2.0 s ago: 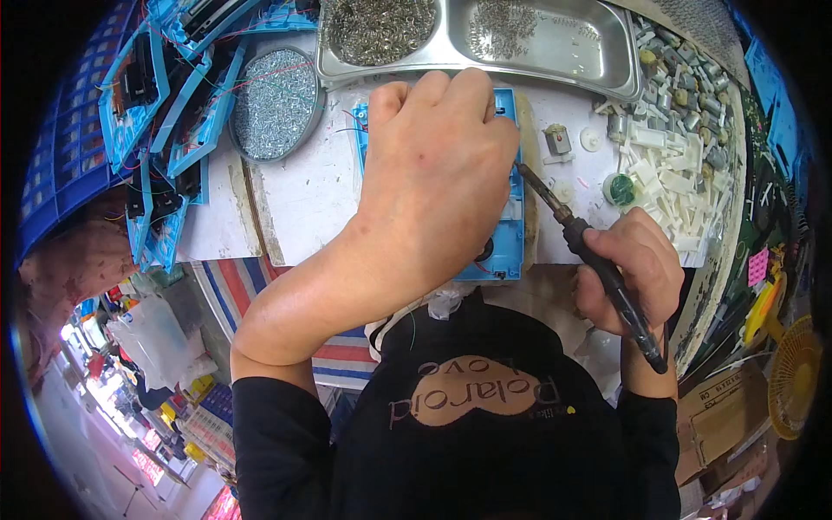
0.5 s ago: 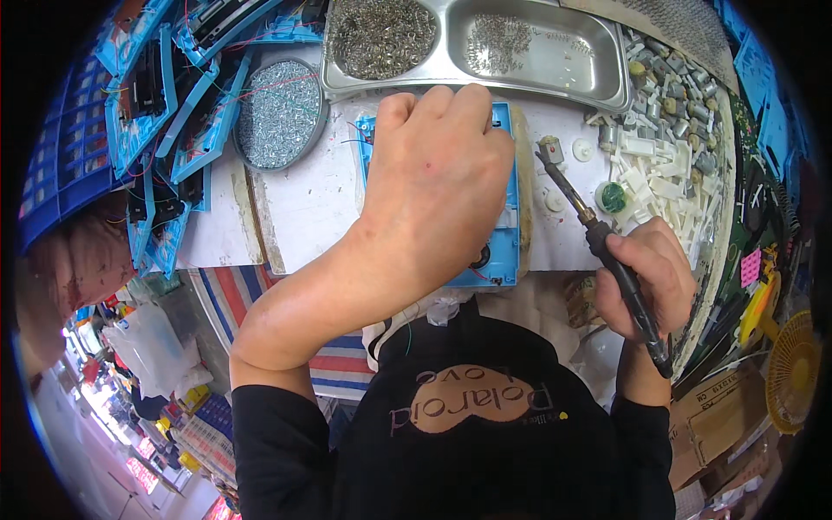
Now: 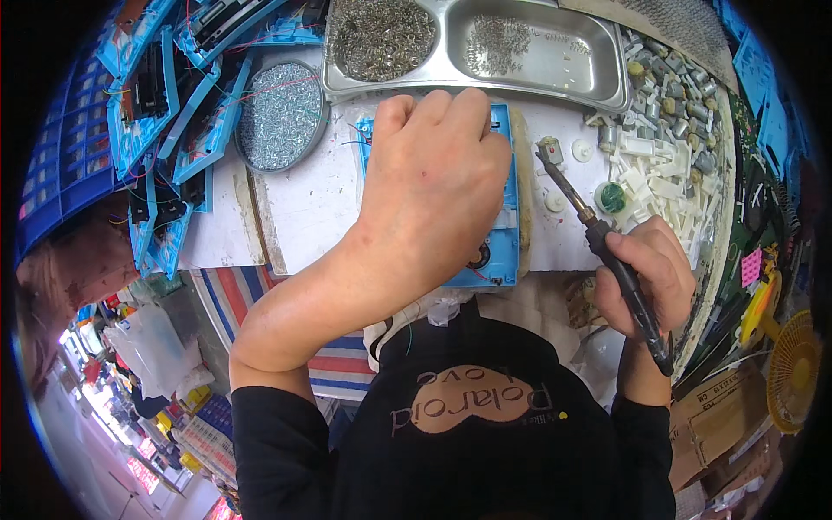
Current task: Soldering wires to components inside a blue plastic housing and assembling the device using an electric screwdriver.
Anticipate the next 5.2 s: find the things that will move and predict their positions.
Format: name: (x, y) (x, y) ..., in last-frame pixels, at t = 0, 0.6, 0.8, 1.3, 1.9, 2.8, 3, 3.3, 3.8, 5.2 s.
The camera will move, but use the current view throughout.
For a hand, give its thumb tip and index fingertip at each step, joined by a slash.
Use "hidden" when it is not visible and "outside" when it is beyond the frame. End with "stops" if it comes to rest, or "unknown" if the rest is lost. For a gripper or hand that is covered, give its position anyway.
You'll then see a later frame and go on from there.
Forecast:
black soldering iron: (608, 255) (606, 251) (598, 256) (596, 257) (594, 258) (602, 256) (600, 256) (599, 255) (617, 241) (489, 128)
red and black wire pair: (355, 138) (355, 138) (355, 138) (355, 138) (355, 138) (355, 138) (355, 138) (355, 138) (379, 161) (427, 164)
left hand: (478, 171)/(482, 165) (478, 178)/(488, 164) (478, 182)/(493, 168) (477, 179)/(490, 168) (478, 180)/(491, 169) (476, 183)/(489, 169) (477, 185)/(490, 168) (480, 193)/(492, 164) (356, 177)/(352, 167) (439, 168)/(431, 161)

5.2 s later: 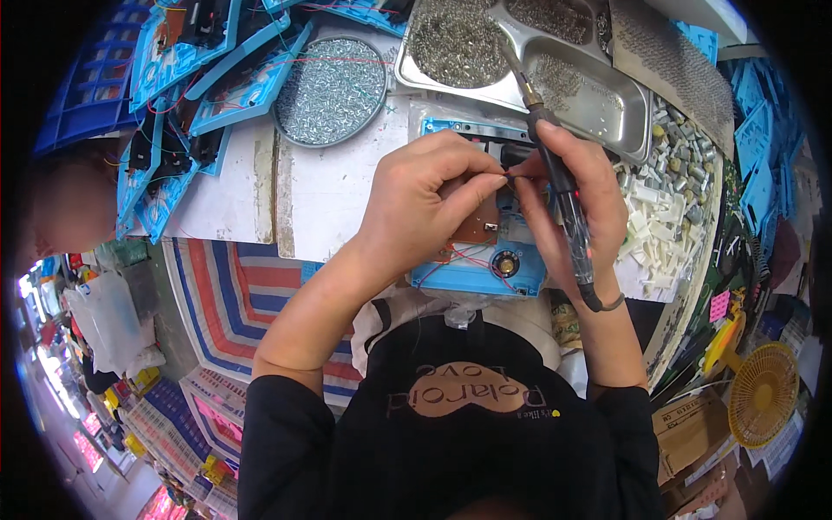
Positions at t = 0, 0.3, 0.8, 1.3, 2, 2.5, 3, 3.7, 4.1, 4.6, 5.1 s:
black soldering iron: (554, 159) (540, 194) (603, 266) (575, 263) (580, 262) (582, 263) (572, 253) (573, 256) (581, 260) (602, 270) (639, 274)
red and black wire pair: (501, 175) (493, 181) (480, 177) (478, 176) (479, 176) (482, 175) (479, 173) (479, 175) (480, 174) stops
left hand: (493, 181)/(487, 173) (489, 184)/(480, 180) (488, 177)/(474, 175) (485, 176)/(473, 172) (489, 179)/(474, 175) (487, 177)/(474, 171) (484, 172)/(474, 168) (486, 173)/(475, 168) (485, 174)/(474, 168) (483, 173)/(474, 168) (517, 231)/(526, 216)
right hand: (525, 180)/(538, 127) (520, 215)/(531, 172) (584, 269)/(607, 247) (553, 264)/(569, 243) (559, 263)/(574, 245) (560, 260)/(575, 241) (552, 251)/(563, 229) (555, 252)/(565, 230) (563, 256)/(576, 238) (585, 268)/(600, 248) (622, 282)/(646, 259)

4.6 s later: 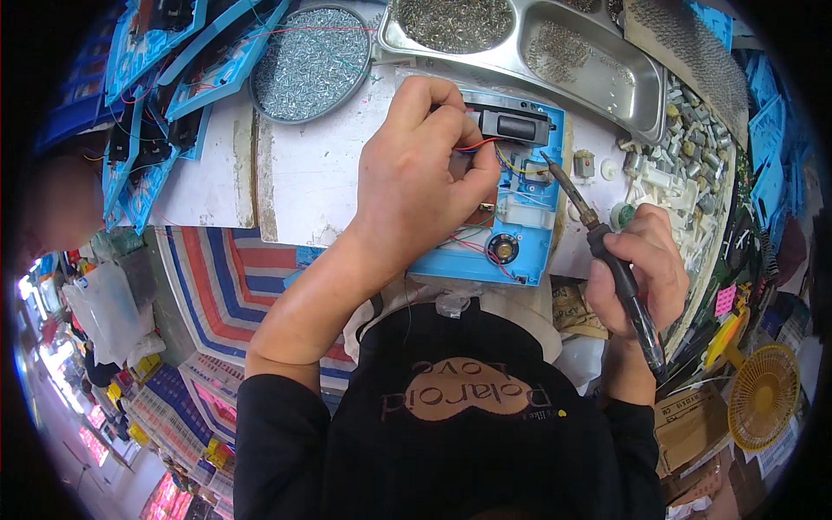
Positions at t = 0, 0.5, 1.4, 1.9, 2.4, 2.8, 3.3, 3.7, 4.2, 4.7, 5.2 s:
black soldering iron: (612, 260) (652, 267) (645, 257) (609, 300) (596, 296) (598, 297) (595, 298) (596, 297) (622, 301) (626, 303) (599, 302)
thin speaker wire: hidden hidden (523, 196) (504, 233) (504, 234) (503, 234) (503, 234) (503, 233) (508, 234) stops
left hand: (479, 146)/(469, 141) (517, 212)/(528, 195) (500, 202)/(505, 189) (486, 230)/(500, 221) (487, 231)/(500, 221) (489, 230)/(500, 221) (488, 229)/(500, 221) (488, 229)/(500, 221) (488, 232)/(508, 220) (494, 228)/(505, 223) (491, 231)/(502, 223)
right hand: (593, 256)/(610, 236) (633, 275)/(661, 251) (631, 265)/(658, 235) (598, 310)/(607, 282) (583, 298)/(587, 275) (584, 300)/(591, 276) (581, 302)/(586, 277) (585, 302)/(591, 277) (610, 306)/(621, 281) (611, 306)/(622, 280) (585, 305)/(592, 282)

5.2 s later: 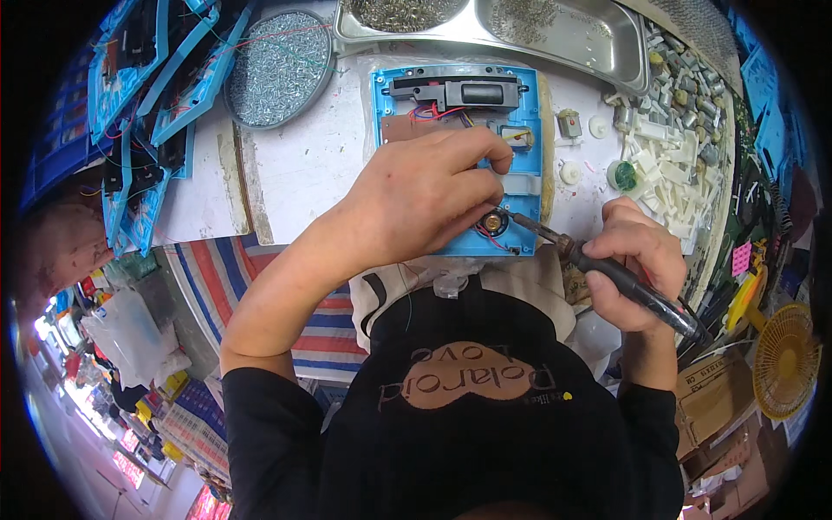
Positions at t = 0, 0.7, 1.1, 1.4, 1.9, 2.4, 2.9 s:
black soldering iron: (602, 268) (691, 276) (785, 315) (778, 246) hidden hidden hidden
left hand: (479, 205)/(487, 195) (476, 204)/(485, 193) (463, 202)/(471, 190) (459, 208)/(466, 192) (454, 213)/(477, 193) (491, 189)/(508, 141) (481, 176)/(495, 139)
right hand: (588, 272)/(591, 246) (691, 285)/(698, 253) (791, 317)/(792, 313) (786, 249)/(783, 242) (584, 170)/(592, 155) (529, 141)/(556, 142) (527, 150)/(540, 145)

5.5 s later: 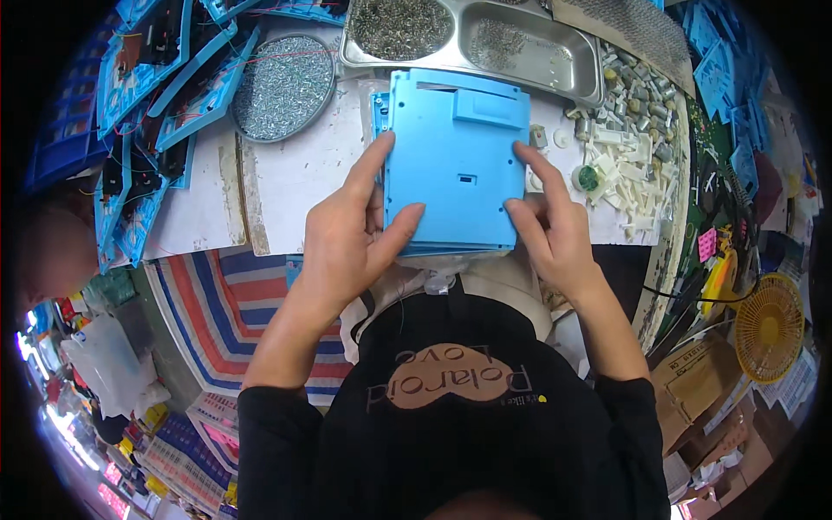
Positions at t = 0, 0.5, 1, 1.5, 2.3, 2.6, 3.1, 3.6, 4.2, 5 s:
left hand: (415, 211)/(381, 133) (393, 227)/(377, 179) (284, 108)/(275, 110) (282, 105)/(279, 100) (359, 125)/(363, 129) (389, 120)/(368, 124) (400, 127)/(376, 132) (293, 112)/(281, 116) (294, 111)/(285, 111) (306, 130)/(297, 142)
right hand: (510, 209)/(521, 152) (508, 215)/(489, 150) (396, 110)/(391, 99) (297, 87)/(294, 79) (499, 92)/(511, 87) (471, 59)/(474, 45) (300, 90)/(296, 82) (489, 124)/(498, 112) (472, 143)/(484, 129) (481, 142)/(502, 131)

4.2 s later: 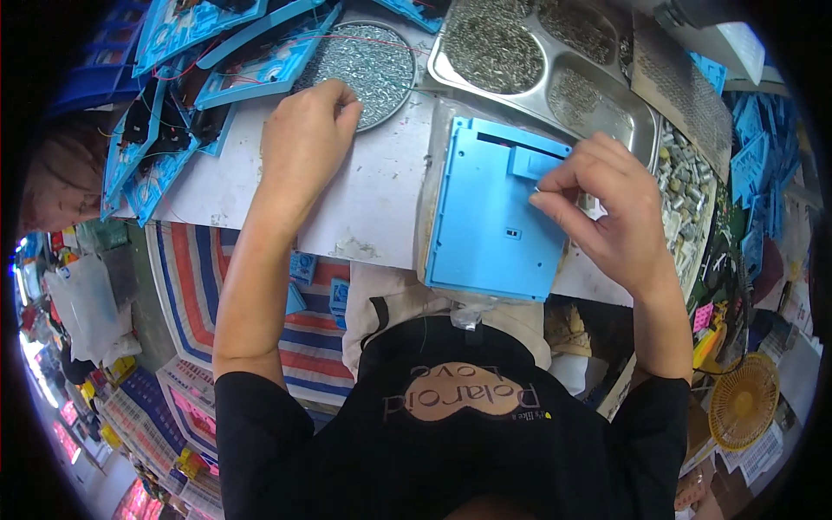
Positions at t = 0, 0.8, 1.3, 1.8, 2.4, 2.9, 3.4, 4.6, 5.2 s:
gray electric screwdriver: (699, 9) hidden hidden hidden hidden hidden (701, 97) (712, 352) (681, 390)
left hand: (355, 106)/(343, 103) (373, 134)/(357, 143) (480, 249)/(470, 244) (527, 301)/(526, 298) (526, 266)/(529, 262) (521, 266)/(523, 260) (501, 268)/(482, 262) (359, 90)/(352, 85) (402, 132)/(388, 136)
right hand: (541, 198)/(558, 191) (548, 199)/(569, 194) (544, 251)/(569, 237) (537, 308)/(563, 292) (542, 224)/(557, 214) (623, 178)/(637, 153) (761, 108)/(718, 37) (670, 368)/(702, 302) (606, 378)/(634, 346)

